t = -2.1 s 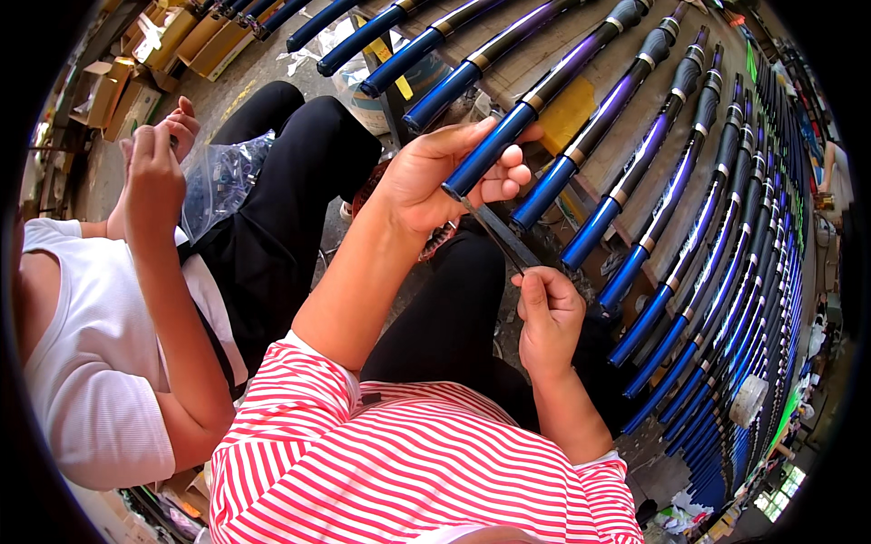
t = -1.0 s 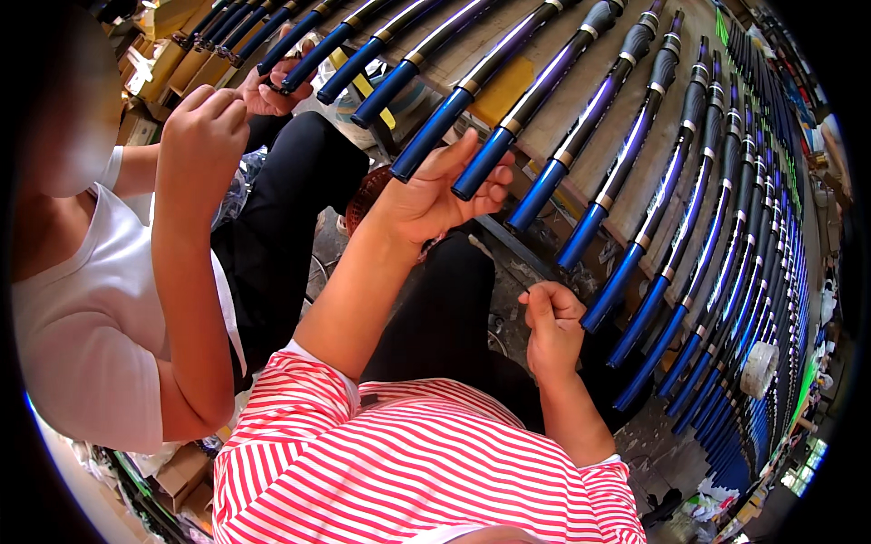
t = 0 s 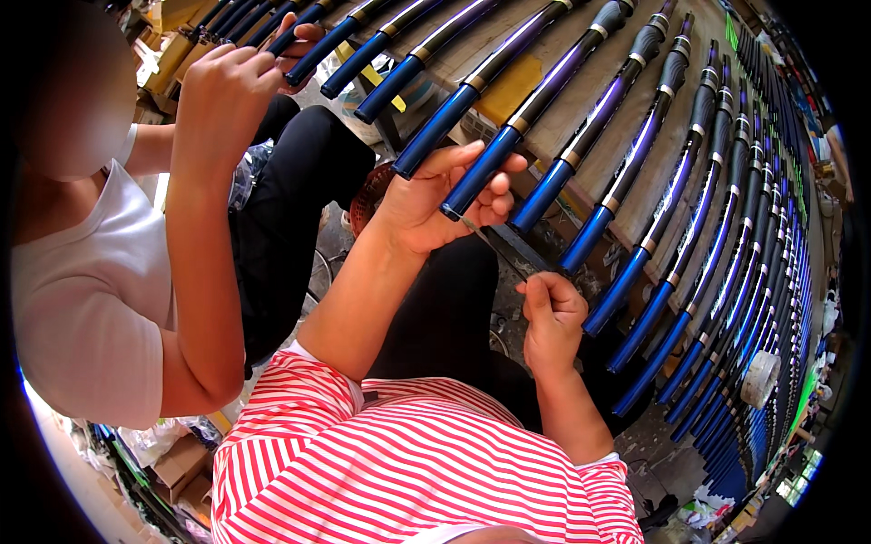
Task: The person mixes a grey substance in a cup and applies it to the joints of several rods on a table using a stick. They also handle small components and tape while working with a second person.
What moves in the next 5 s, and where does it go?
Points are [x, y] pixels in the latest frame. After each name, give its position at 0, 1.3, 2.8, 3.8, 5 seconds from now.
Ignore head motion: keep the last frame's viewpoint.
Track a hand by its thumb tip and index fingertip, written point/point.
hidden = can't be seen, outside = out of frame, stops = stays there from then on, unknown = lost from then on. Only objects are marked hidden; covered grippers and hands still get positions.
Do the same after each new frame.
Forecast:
thin dark applicator stick: [498, 253] [498, 252] [530, 270] [535, 276] [550, 290]
left hand: [465, 133]/[517, 161] [467, 134]/[527, 147] [517, 164]/[568, 185] [516, 165]/[564, 181] [556, 195]/[598, 222]
right hand: [528, 277]/[520, 285] [532, 278]/[524, 286] [553, 293]/[546, 296] [558, 307]/[554, 308] [568, 317]/[564, 318]

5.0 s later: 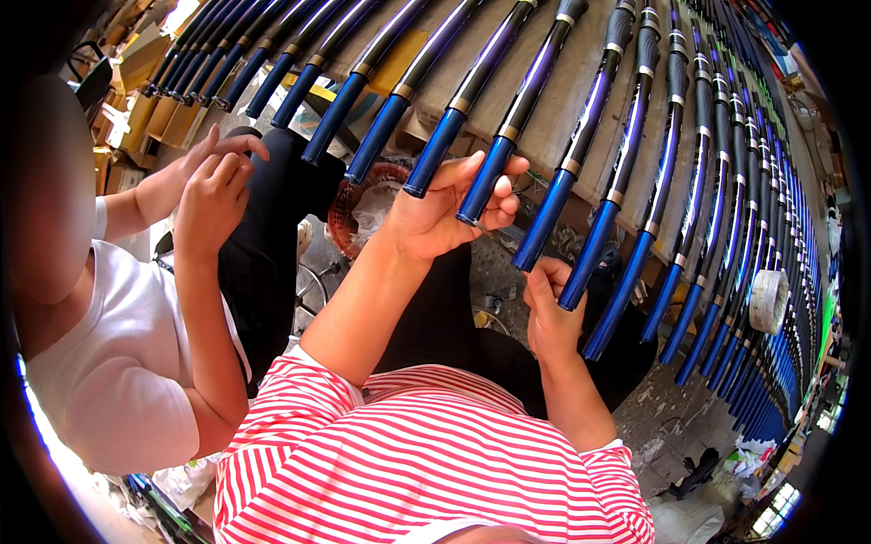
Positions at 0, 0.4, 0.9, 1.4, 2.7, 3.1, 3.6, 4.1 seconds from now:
thin dark applicator stick: [504, 248] [504, 247] [502, 247] [518, 285] [391, 199] [391, 200] [391, 202] hidden
left hand: [467, 147]/[519, 163] [470, 147]/[526, 161] [466, 148]/[526, 161] [428, 147]/[457, 154] [324, 111]/[370, 115] [322, 114]/[373, 110] [325, 115]/[385, 100] [326, 113]/[384, 99]
right hand: [528, 271]/[526, 274] [528, 269]/[528, 270] [528, 268]/[529, 268] [530, 291]/[528, 291] [421, 218]/[420, 227] unknown

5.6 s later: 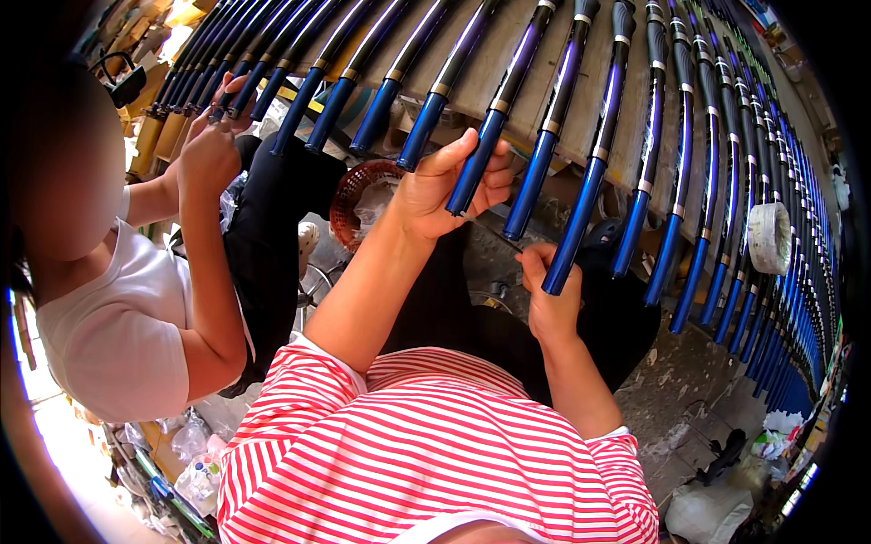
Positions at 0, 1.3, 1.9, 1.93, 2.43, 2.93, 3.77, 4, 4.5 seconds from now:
thin dark applicator stick: [497, 237] [496, 237] [501, 238] [501, 239] [531, 256] [530, 251] [529, 251] [531, 250] hidden
left hand: [462, 128]/[502, 147] [460, 128]/[516, 140] [459, 132]/[517, 139] [457, 134]/[515, 138] [505, 149]/[553, 175] [509, 151]/[556, 166] stops
right hand: [525, 249]/[520, 254] [519, 250]/[519, 256] [521, 255]/[523, 255] [523, 256]/[523, 256] [555, 274]/[552, 273] [549, 265]/[546, 264] [550, 267]/[551, 263] [550, 268]/[552, 264] [555, 280]/[560, 275]

